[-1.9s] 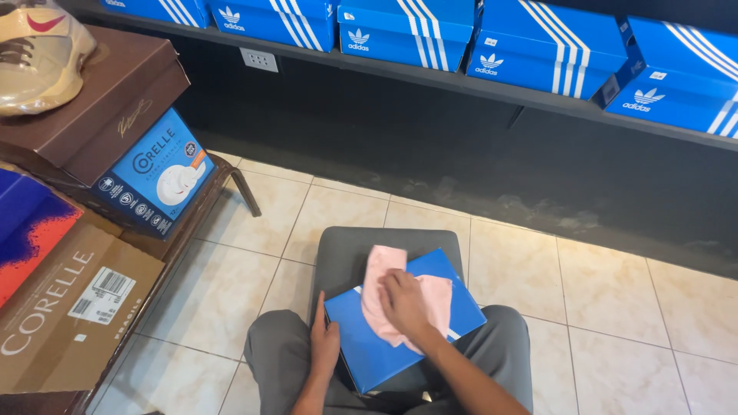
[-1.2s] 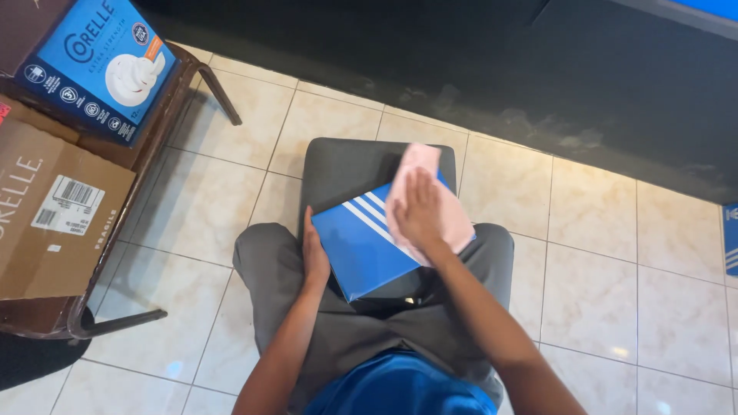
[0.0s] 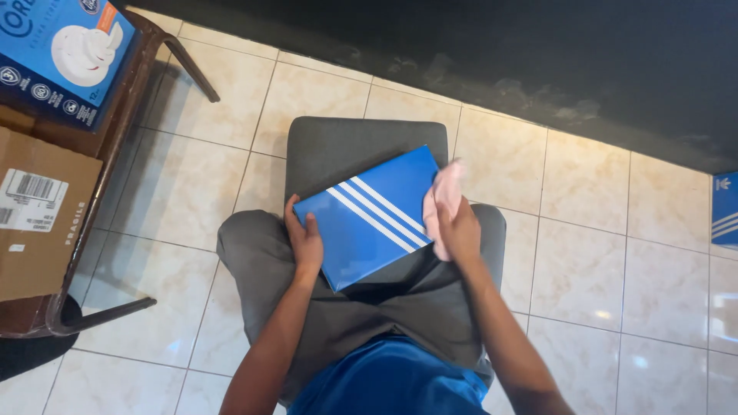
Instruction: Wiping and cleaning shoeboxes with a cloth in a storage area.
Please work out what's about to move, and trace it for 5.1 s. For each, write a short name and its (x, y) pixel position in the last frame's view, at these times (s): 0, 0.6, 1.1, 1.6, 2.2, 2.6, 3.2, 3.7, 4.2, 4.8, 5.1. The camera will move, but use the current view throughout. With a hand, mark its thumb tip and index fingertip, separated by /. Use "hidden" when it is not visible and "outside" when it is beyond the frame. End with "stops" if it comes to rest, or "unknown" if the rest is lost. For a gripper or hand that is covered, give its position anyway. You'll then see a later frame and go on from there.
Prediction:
blue Adidas shoebox with white stripes: (371, 217) (376, 214) (378, 224) (370, 207) (379, 213) (373, 206) (367, 207) stops
pink cloth: (443, 209) (350, 197) (445, 221) (409, 160) (391, 240) (370, 235) (373, 247) (359, 237) (337, 176) (357, 249) (379, 190)
left hand: (309, 215)/(293, 197) (280, 210)/(295, 195) (294, 215)/(309, 215) (340, 221)/(323, 210) (341, 222)/(330, 208) (327, 213)/(337, 206) (314, 214)/(314, 213) (321, 208)/(316, 195) (316, 207)/(312, 198) (312, 217)/(320, 211) (319, 219)/(303, 198)
right hand: (438, 202)/(453, 196) (332, 214)/(336, 179) (426, 234)/(466, 216) (400, 164)/(415, 165) (371, 277)/(382, 242) (352, 244)/(347, 222) (368, 275)/(360, 246) (336, 243)/(332, 210) (317, 174)/(308, 149) (347, 269)/(334, 237) (377, 163)/(390, 136)

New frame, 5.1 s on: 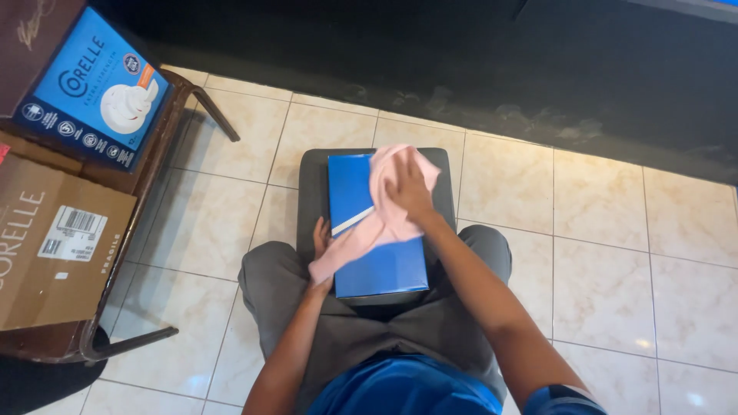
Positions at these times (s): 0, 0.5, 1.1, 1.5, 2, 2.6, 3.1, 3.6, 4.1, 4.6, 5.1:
blue Adidas shoebox with white stripes: (376, 224) (382, 228) (381, 221) (380, 227) (381, 221) (373, 202) (359, 217) (363, 217) (361, 219) (378, 219) (383, 221)
pink cloth: (389, 205) (390, 275) (401, 215) (393, 207) (385, 252) (418, 270) (418, 260) (430, 253) (419, 255) (427, 190) (367, 244)
left hand: (334, 236)/(318, 217) (342, 214)/(337, 221) (344, 264)/(329, 238) (349, 263)/(326, 234) (331, 251)/(327, 236) (347, 209)/(336, 209) (357, 251)/(349, 252) (310, 212)/(297, 199) (304, 206)/(293, 197) (347, 283)/(345, 283) (293, 245)/(313, 253)
right hand: (386, 180)/(398, 154) (403, 265)/(420, 239) (383, 156)/(397, 157) (338, 143)/(357, 157) (345, 253)/(333, 233) (423, 240)/(438, 219) (426, 213)/(424, 226) (421, 198)/(435, 202) (407, 235)/(423, 231) (405, 204)/(403, 189) (337, 257)/(327, 231)

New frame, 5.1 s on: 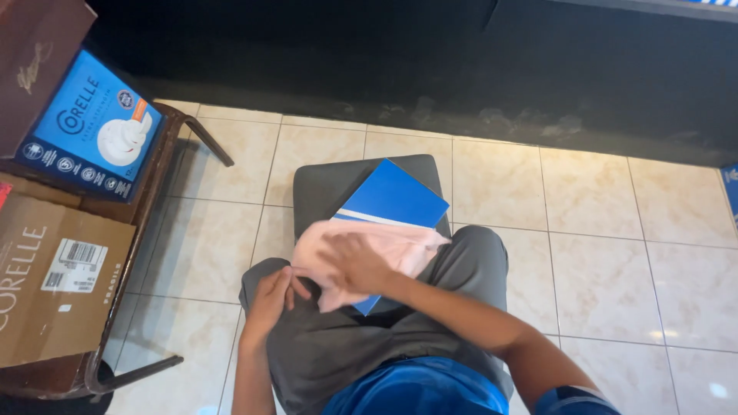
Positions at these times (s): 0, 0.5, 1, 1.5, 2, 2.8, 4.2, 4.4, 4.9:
pink cloth: (360, 258) (355, 264) (400, 212) (417, 200) (398, 253) (395, 258) (396, 269) (393, 273) (364, 267)
left hand: (286, 267)/(307, 273) (273, 254)/(279, 245) (294, 255)/(302, 246) (307, 266)/(315, 249) (313, 263)/(318, 243) (317, 255)/(317, 236) (311, 257)/(316, 243) (312, 254)/(317, 240) (297, 255)/(308, 245)
right hand: (332, 274)/(319, 250) (312, 282)/(295, 255) (377, 216)/(380, 188) (414, 198)/(439, 181) (393, 240)/(416, 239) (389, 257)/(403, 256) (386, 271)/(407, 265) (384, 274)/(411, 264) (340, 285)/(329, 257)

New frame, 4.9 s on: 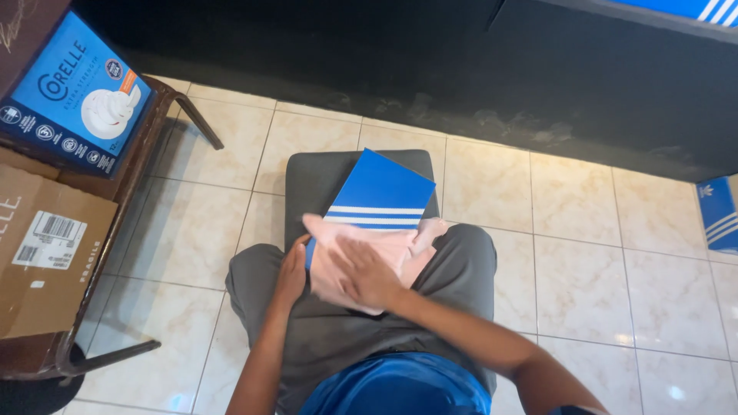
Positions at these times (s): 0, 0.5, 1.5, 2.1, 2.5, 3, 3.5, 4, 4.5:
blue Adidas shoebox with white stripes: (371, 225) (368, 220) (379, 239) (375, 229) (376, 229) (380, 230) (367, 226) (364, 225) (370, 220)
pink cloth: (367, 261) (370, 213) (390, 205) (415, 217) (410, 191) (420, 233) (411, 193) (421, 260) (395, 272)
left hand: (299, 245)/(311, 235) (298, 245)/(307, 237) (312, 252)/(283, 231) (307, 244)/(301, 225) (310, 244)/(320, 233) (324, 256)/(326, 239) (343, 270)/(327, 255) (348, 268)/(331, 253) (346, 273)/(332, 251)
right hand: (341, 277)/(331, 249) (337, 217)/(344, 186) (296, 229)/(316, 229) (392, 226)/(392, 197) (375, 166)/(383, 148) (404, 236)/(425, 236) (383, 180)/(403, 186) (388, 297)/(380, 297) (368, 278)/(376, 290)

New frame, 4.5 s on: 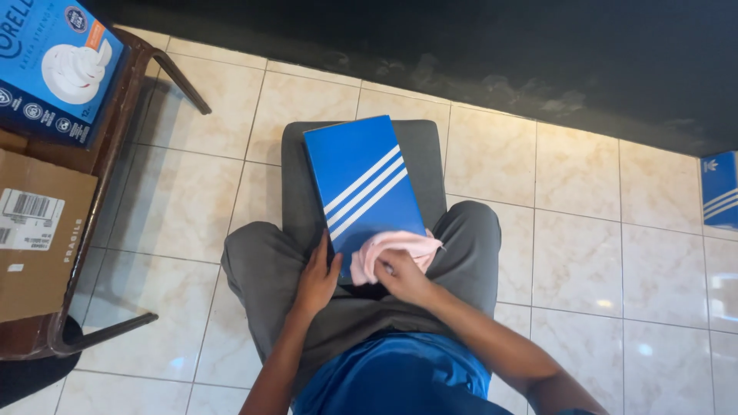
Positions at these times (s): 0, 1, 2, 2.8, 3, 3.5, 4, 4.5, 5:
blue Adidas shoebox with white stripes: (364, 197) (363, 199) (352, 232) (352, 230) (354, 232) (352, 228) stops
pink cloth: (392, 254) (415, 271) (278, 335) (313, 289) (298, 283) (302, 221) (304, 285) (294, 300) (294, 302)
left hand: (339, 253)/(325, 230) (340, 262)/(322, 237) (209, 309)/(215, 274) (254, 297)/(241, 276) (259, 300)/(250, 276) (261, 293)/(251, 273) (230, 281)/(242, 275) (228, 281)/(248, 279) (229, 275)/(259, 275)
right hand: (363, 260)/(372, 272) (411, 222)/(413, 226) (283, 340)/(283, 331) (289, 305)/(274, 289) (270, 302)/(243, 279) (272, 215)/(254, 188) (284, 318)/(258, 308) (264, 338)/(251, 338) (259, 350)/(249, 336)

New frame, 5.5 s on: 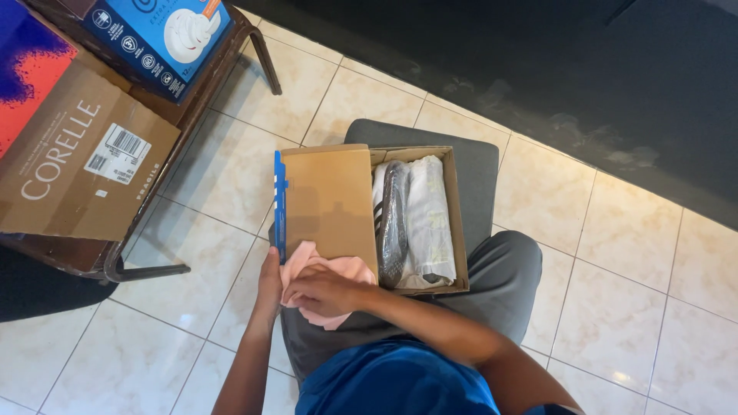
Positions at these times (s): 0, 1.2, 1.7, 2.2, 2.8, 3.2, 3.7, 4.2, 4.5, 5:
pink cloth: (325, 282) (334, 282) (334, 282) (334, 282) (327, 256) (309, 200) (365, 207) (324, 190) (313, 247) (320, 206)
left hand: (272, 244)/(287, 250) (291, 253)/(293, 245) (290, 255)/(292, 248) (290, 252)/(293, 246) (283, 251)/(291, 243) (282, 252)/(289, 247) (290, 249)/(297, 243) (282, 253)/(280, 235) stops

